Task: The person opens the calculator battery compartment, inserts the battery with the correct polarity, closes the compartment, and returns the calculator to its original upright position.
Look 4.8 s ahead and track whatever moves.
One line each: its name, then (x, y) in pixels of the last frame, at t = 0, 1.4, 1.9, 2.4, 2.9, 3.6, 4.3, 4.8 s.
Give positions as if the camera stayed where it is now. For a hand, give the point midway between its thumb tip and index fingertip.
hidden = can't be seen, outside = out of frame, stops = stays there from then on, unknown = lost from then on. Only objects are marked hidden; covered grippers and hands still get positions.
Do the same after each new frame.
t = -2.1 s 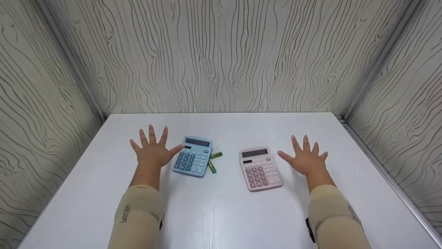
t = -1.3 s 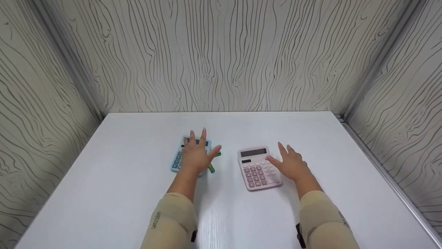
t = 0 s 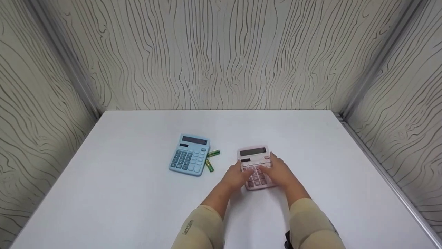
pink calculator: (257, 167) (253, 164) (252, 159) (251, 159) (253, 159) (254, 153) (247, 155) (241, 151)
left hand: (251, 169) (245, 161) (241, 154) (243, 155) (246, 155) (243, 144) (247, 146) (241, 142)
right hand: (271, 164) (267, 157) (266, 153) (256, 154) (254, 157) (255, 149) (246, 148) (244, 148)

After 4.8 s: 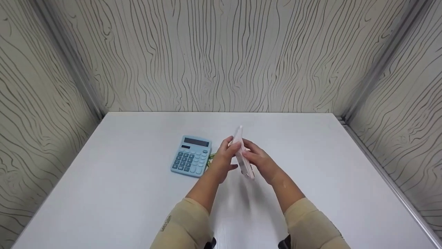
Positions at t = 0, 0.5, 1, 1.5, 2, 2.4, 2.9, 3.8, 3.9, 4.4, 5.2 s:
pink calculator: (242, 153) (235, 152) (236, 152) (240, 154) (240, 159) (241, 166) (241, 176) (242, 188) stops
pink battery cover: hidden hidden (236, 135) (236, 141) (239, 145) (240, 152) (241, 163) (241, 174) stops
left hand: (243, 144) (234, 144) (233, 143) (230, 146) (229, 152) (230, 158) (231, 169) (232, 183) stops
right hand: (246, 150) (240, 153) (245, 150) (252, 151) (256, 157) (258, 164) (258, 176) (259, 188) (259, 188) (259, 188) (250, 179)

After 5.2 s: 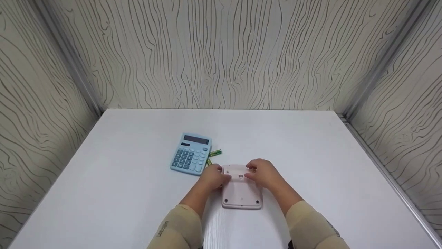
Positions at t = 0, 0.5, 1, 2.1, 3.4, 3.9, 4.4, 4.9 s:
pink battery cover: (240, 172) (240, 172) (236, 172) (238, 168) (265, 168) stops
right hand: (250, 177) (245, 179) (246, 182) (246, 179) (274, 175) (275, 176) (270, 176) (263, 179)

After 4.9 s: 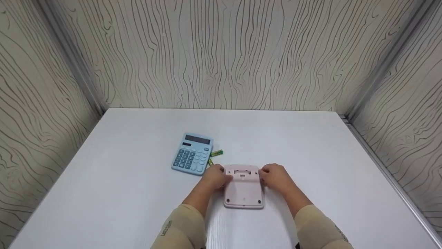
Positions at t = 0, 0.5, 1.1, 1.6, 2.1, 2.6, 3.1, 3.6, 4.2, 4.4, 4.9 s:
green and gold battery: (211, 163) (211, 163) (211, 163) (211, 163) (213, 166) (216, 170) (215, 169) (218, 165) (232, 167) (236, 169) (240, 171)
left hand: (233, 179) (233, 179) (223, 174) (219, 169) (223, 172) (220, 173) (218, 172) (221, 173) (236, 176) (239, 177) (242, 178)

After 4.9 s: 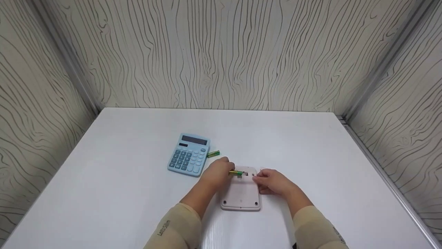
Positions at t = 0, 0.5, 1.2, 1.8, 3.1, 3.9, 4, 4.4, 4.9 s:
left hand: (239, 179) (238, 177) (238, 178) (238, 179) (238, 180) (238, 180) (238, 180) (237, 180) (233, 172)

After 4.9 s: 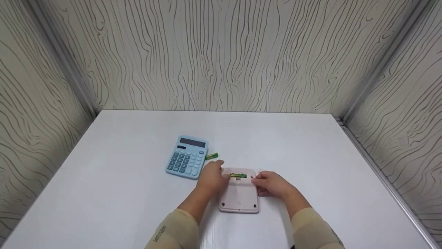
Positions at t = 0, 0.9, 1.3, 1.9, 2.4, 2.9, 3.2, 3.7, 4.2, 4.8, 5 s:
pink battery cover: hidden hidden hidden (264, 171) (262, 170) (258, 166) (247, 166) (236, 171) (234, 173) stops
right hand: (257, 186) (257, 187) (259, 184) (270, 177) (271, 179) (267, 175) (255, 174) (245, 179) (243, 183) stops

